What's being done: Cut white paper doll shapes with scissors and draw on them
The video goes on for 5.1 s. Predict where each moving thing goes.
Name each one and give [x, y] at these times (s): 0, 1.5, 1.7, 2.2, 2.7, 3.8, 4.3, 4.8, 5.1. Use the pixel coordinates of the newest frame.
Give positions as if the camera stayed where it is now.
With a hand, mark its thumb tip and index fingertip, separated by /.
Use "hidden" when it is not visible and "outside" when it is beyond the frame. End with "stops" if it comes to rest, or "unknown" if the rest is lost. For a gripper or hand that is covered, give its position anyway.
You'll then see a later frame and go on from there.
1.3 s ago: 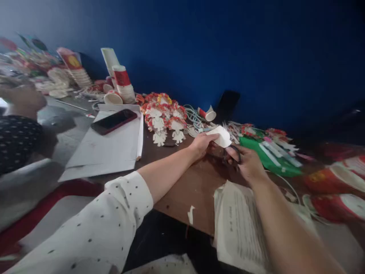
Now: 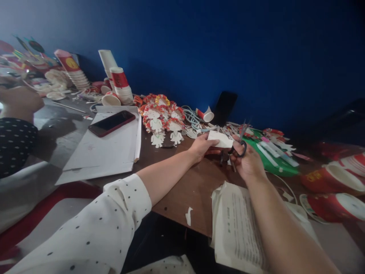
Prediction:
white paper doll cutout: [220, 140] [215, 130] [208, 122] [232, 138] [203, 116] [223, 130] [222, 132] [223, 133] [218, 133]
black-handled scissors: [239, 145] hidden [255, 162] stops
left hand: [220, 141]/[219, 136] [209, 135]/[210, 134] [203, 129]/[203, 128] [223, 144]/[220, 143] [200, 126]/[197, 125] [213, 136]/[213, 137] [216, 140]/[216, 140] [220, 135]/[217, 139] [217, 136]/[214, 139]

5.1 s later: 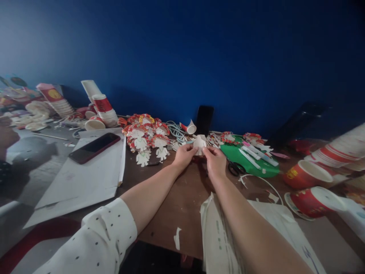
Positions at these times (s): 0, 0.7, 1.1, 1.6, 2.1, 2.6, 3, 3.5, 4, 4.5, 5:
right hand: [203, 146]/[205, 147] [204, 145]/[203, 148] [205, 145]/[203, 148] [204, 145]/[204, 149] [207, 145]/[207, 148] [206, 145]/[207, 149] [206, 145]/[207, 148] [206, 145]/[206, 149] [206, 146]/[206, 149] [220, 138]/[220, 141] [228, 154]/[226, 155]

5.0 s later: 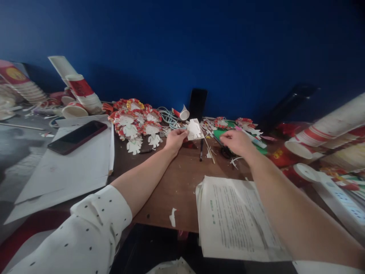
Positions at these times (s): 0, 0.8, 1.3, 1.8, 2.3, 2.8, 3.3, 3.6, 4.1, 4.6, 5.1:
black and silver pen: [201, 149] [217, 150] [210, 135] [210, 135] [210, 135] [209, 136] [209, 136] [208, 137] [207, 139] [207, 140] [213, 141]
right hand: [221, 138]/[219, 140] [210, 149]/[209, 148] [198, 129]/[197, 125] [198, 132]/[197, 129] [198, 132]/[197, 129] [197, 132]/[196, 129] [197, 133]/[196, 130] [196, 133]/[195, 132] [195, 135]/[194, 134] [195, 136]/[194, 134] [206, 131]/[205, 125]

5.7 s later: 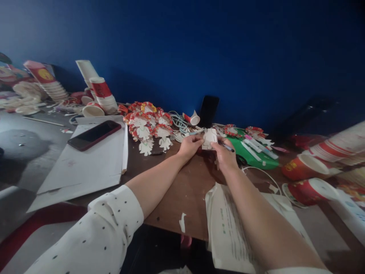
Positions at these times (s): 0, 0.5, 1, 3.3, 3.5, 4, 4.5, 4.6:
black and silver pen: [226, 145] [221, 148] [221, 149] [219, 149] [219, 149] [220, 149] [231, 147] [232, 149]
right hand: [211, 142]/[216, 138] [206, 142]/[210, 139] [207, 143]/[210, 139] [205, 143]/[209, 141] [206, 143]/[209, 141] [206, 143]/[208, 141] [223, 137]/[221, 131] [224, 136]/[220, 131]

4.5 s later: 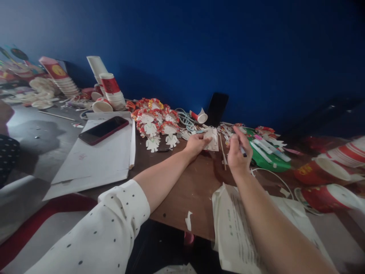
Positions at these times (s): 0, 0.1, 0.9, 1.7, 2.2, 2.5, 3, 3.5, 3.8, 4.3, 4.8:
black and silver pen: [241, 147] [242, 149] [232, 149] [231, 150] [232, 150] [231, 150] [230, 150] [231, 150] [230, 150] [231, 150] [233, 147]
right hand: [233, 136]/[231, 130] [234, 135]/[230, 129] [221, 141]/[222, 141] [220, 142]/[220, 141] [220, 142]/[220, 142] [221, 142]/[221, 142] [219, 142]/[220, 142] [219, 143]/[219, 143] [219, 143]/[219, 144] [219, 143]/[219, 144] [220, 140]/[221, 136]

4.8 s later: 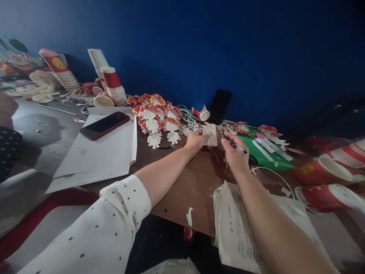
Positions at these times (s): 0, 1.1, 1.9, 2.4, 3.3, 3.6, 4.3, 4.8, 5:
black and silver pen: [235, 145] [235, 145] [238, 145] [237, 146] [227, 149] [221, 150] [237, 149] [235, 148] [234, 148]
left hand: [211, 133]/[210, 135] [216, 136]/[215, 136] [219, 135]/[218, 136] [218, 135]/[216, 138] [213, 133]/[212, 135] [214, 133]/[211, 134] [214, 135]/[212, 136] stops
right hand: [223, 138]/[224, 134] [219, 140]/[223, 136] [221, 138]/[226, 134] [221, 139]/[225, 134] [222, 146]/[221, 136] [216, 151]/[216, 143] [224, 139]/[223, 137] stops

